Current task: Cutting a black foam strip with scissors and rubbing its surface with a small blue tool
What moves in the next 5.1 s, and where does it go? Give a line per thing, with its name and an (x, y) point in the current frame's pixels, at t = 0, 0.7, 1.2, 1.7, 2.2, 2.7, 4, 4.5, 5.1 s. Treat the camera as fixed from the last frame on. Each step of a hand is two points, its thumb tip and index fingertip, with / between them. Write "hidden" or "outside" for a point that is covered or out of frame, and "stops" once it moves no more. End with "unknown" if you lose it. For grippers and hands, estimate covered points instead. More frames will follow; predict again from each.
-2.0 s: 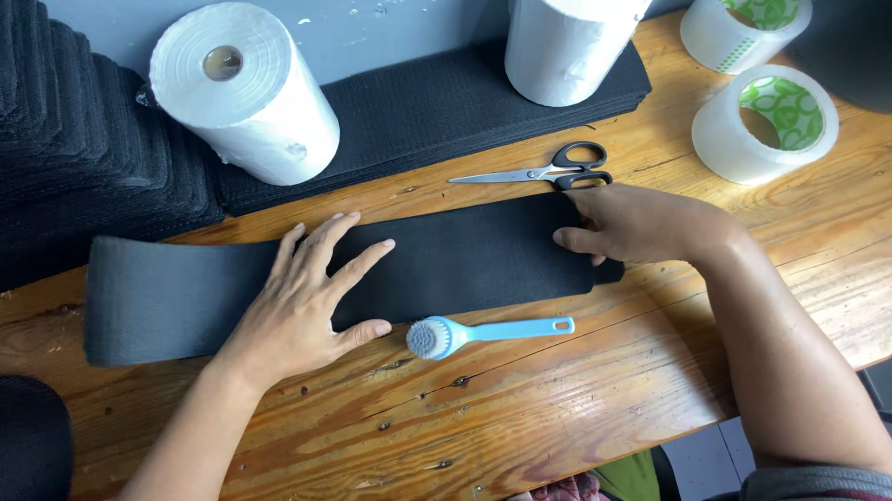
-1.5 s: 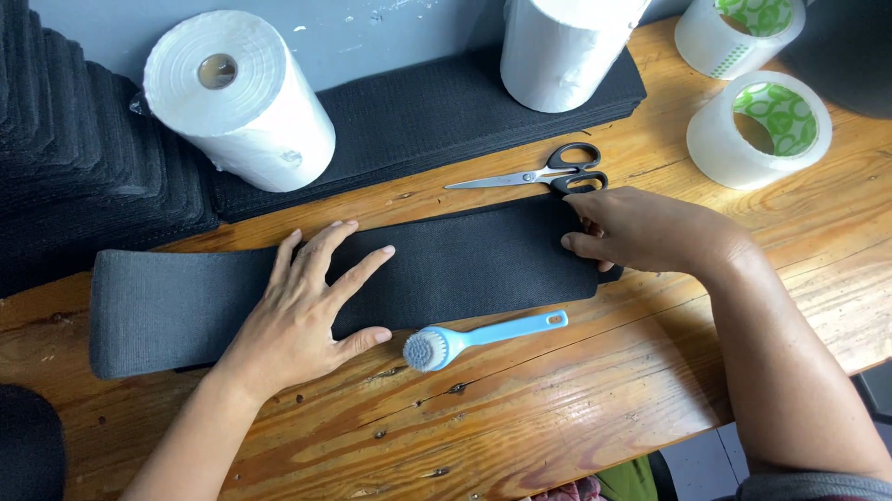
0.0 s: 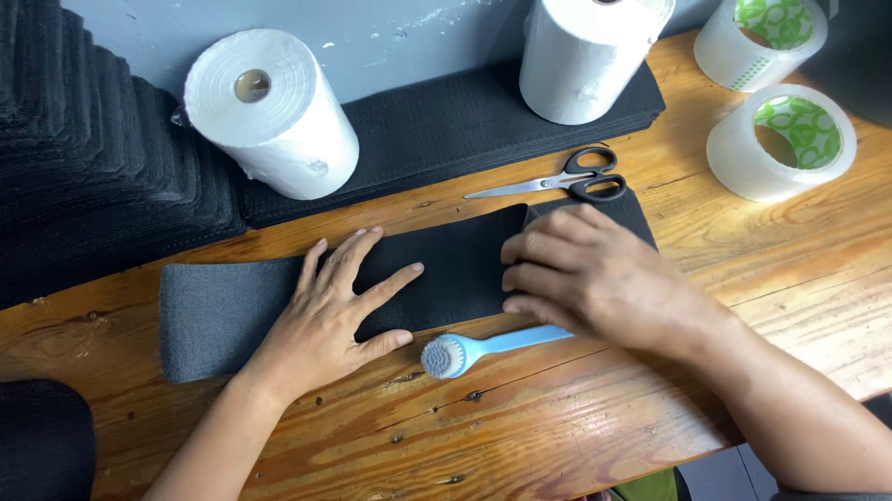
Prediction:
small blue brush: (492, 344) (492, 344) (492, 344) (492, 344) (492, 344) (492, 344) (454, 339) (468, 250) (459, 248)
left hand: (408, 335)/(421, 267) (408, 332)/(420, 266) (402, 331)/(413, 266) (397, 335)/(407, 266) (392, 335)/(403, 267) (401, 334)/(406, 260) (398, 332)/(398, 257) (409, 331)/(396, 257) (405, 332)/(388, 253)
right hand: (503, 310)/(504, 285) (558, 245)/(550, 226) (573, 243)/(561, 218) (569, 246)/(554, 215) (612, 251)/(589, 213) (600, 247)/(586, 212) (470, 337)/(476, 321) (486, 263)/(480, 239) (473, 259)/(471, 243)

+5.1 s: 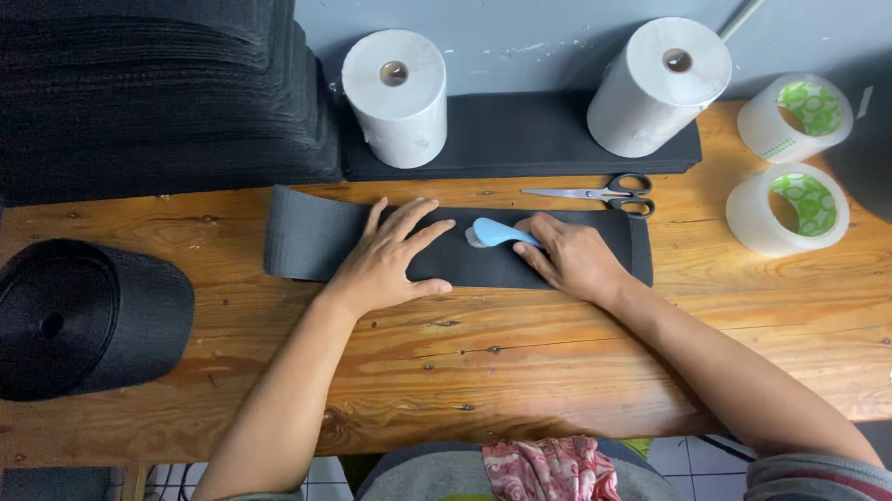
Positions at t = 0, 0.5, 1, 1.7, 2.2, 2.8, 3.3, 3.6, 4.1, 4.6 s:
small blue brush: (507, 234) (520, 229) (554, 225) (599, 204) (570, 218) (538, 248) (543, 241) (584, 216) (639, 221) (651, 254)
right hand: (517, 245)/(517, 232) (525, 232)/(532, 225) (559, 226)/(568, 220) (606, 199)/(618, 202) (577, 211)/(589, 211) (535, 243)/(543, 244) (544, 238)/(551, 234) (590, 211)/(592, 207) (656, 210)/(661, 221) (668, 242)/(671, 255)

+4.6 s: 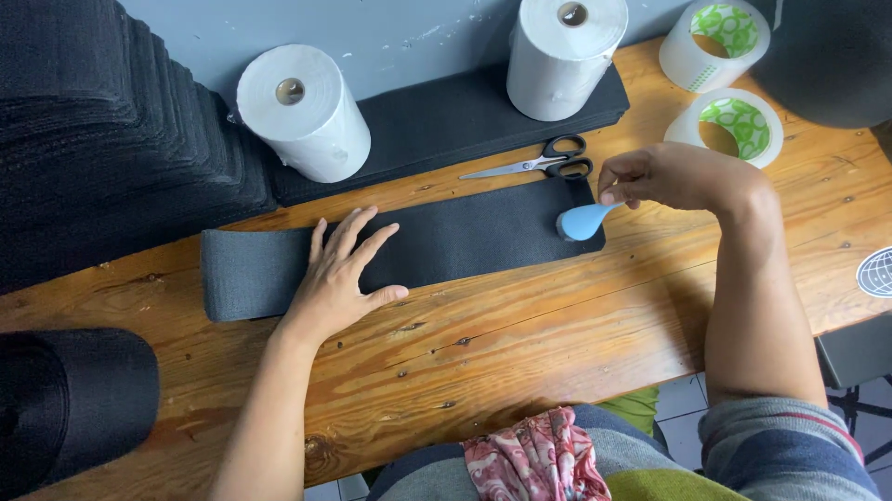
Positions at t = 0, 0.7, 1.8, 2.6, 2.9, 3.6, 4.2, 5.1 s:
small blue brush: (596, 213) (589, 179) (491, 209) (489, 215) (524, 201) (565, 188) (533, 213) (504, 221)
right hand: (610, 198)/(616, 210) (606, 166)/(606, 174) (493, 208)/(498, 199) (485, 215)/(495, 204) (527, 196)/(532, 190) (568, 174)/(581, 176) (531, 207)/(544, 201) (505, 215)/(513, 207)

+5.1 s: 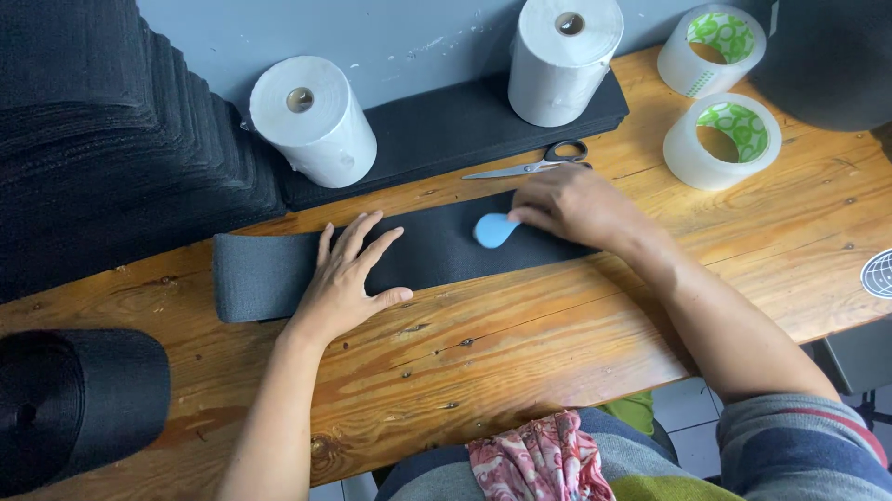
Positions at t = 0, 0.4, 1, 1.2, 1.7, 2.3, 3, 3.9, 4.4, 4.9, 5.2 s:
folded black foam strip: (410, 250) (409, 250) (410, 250) (410, 251) (412, 250) (414, 251) (412, 249) (412, 249) (410, 249) (390, 257) (365, 265)
small blue brush: (507, 223) (529, 193) (536, 198) (521, 218) (522, 220) (524, 210) (501, 258) (518, 221) (493, 228) (484, 229) (481, 229)
left hand: (411, 292)/(400, 230) (410, 292)/(401, 229) (411, 292)/(402, 230) (412, 292)/(401, 229) (412, 293)/(402, 230) (413, 292)/(402, 229) (415, 291)/(404, 228) (414, 292)/(404, 228) (413, 290)/(404, 228) (391, 300)/(386, 236) (374, 303)/(365, 239)
right hand: (508, 217)/(516, 209) (535, 185)/(542, 181) (537, 190)/(545, 185) (524, 212)/(527, 205) (523, 215)/(526, 207) (523, 207)/(530, 200) (496, 255)/(506, 248) (517, 218)/(525, 209) (493, 217)/(501, 212) (488, 236)/(496, 213) (490, 233)/(499, 215)

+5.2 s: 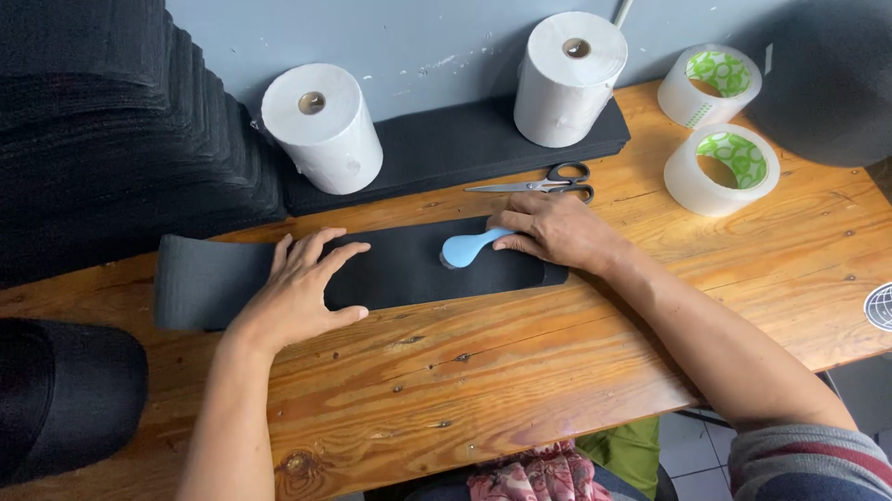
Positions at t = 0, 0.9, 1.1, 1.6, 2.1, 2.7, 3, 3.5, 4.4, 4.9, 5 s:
folded black foam strip: (361, 271) (359, 266) (358, 267) (354, 273) (351, 272) (342, 272) stops
small blue brush: (481, 241) (480, 242) (486, 237) (504, 227) (500, 224) (532, 198) (535, 238) (555, 212) (562, 235) (568, 236) (570, 212)
left hand: (368, 311)/(363, 246) (410, 309)/(404, 241) (408, 309)/(405, 243) (404, 315)/(402, 246) (461, 299)/(452, 241) (451, 297)/(445, 243) stops
right hand: (490, 244)/(500, 227) (488, 248)/(499, 228) (498, 239)/(503, 220) (511, 222)/(518, 213) (528, 222)/(524, 212) (540, 167)/(532, 186) (518, 211)/(520, 235) (552, 185)/(547, 208) (555, 209)/(553, 234) (557, 213)/(553, 237) (573, 178)/(565, 201)

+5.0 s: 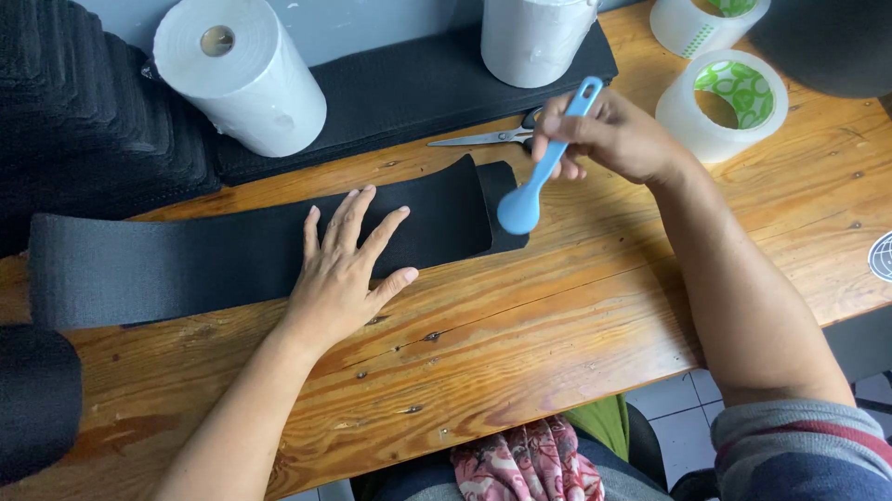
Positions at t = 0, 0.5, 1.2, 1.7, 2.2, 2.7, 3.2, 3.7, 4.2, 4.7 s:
folded black foam strip: (279, 252) (279, 258) (281, 257) (282, 256) (292, 265) stops
small blue brush: (544, 167) (544, 167) (560, 127) (537, 161) (537, 164) (538, 162) (544, 140) (561, 122) (542, 119) (463, 197)
right hand: (546, 126)/(538, 154) (533, 141)/(533, 171) (556, 92)/(550, 124) (530, 134)/(528, 158) (526, 141)/(526, 165) (525, 137)/(531, 160) (534, 111)/(532, 140) (559, 92)/(552, 121) (583, 76)/(550, 97) (458, 197)/(447, 195)

